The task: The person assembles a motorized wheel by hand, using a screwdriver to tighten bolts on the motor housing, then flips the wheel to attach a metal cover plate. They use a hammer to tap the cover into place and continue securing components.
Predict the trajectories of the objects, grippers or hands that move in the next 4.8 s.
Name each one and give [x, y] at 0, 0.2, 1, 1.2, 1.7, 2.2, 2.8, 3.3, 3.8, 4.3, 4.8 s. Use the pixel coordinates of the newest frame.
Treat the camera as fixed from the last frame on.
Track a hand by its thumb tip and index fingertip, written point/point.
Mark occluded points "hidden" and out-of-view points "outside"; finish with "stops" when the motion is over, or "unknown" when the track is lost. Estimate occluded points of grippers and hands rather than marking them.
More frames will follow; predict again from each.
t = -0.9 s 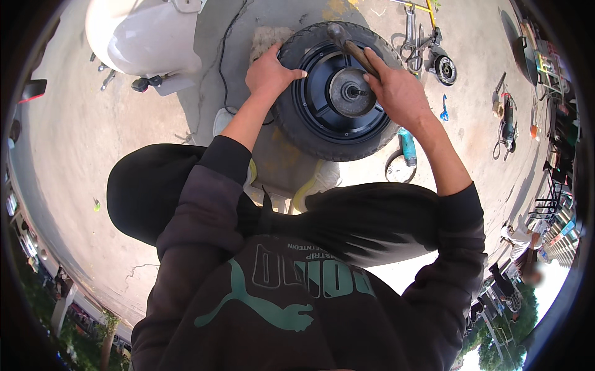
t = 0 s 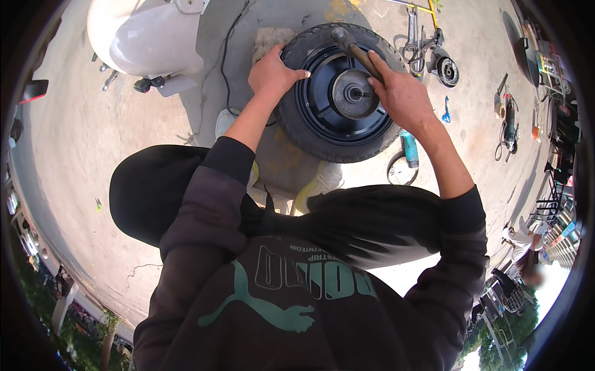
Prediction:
right hand: [374, 80]/[373, 53] [375, 79]/[374, 54] [376, 81]/[376, 57] [375, 80]/[374, 54] [378, 81]/[376, 55] [379, 82]/[378, 58] [378, 83]/[378, 58] stops

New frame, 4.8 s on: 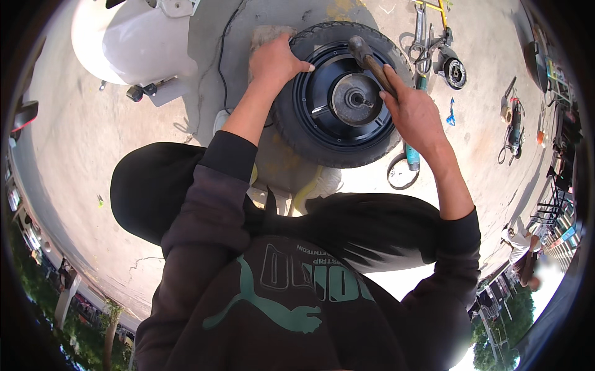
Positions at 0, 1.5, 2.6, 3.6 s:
wooden-handled hammer: [377, 70] [387, 73] [406, 186] [392, 172]
left hand: [309, 71]/[288, 41] [307, 73]/[285, 42] [298, 65]/[273, 33] [293, 61]/[270, 31]
right hand: [385, 95]/[386, 68] [392, 96]/[397, 71] [411, 179]/[398, 179] [390, 170]/[383, 168]

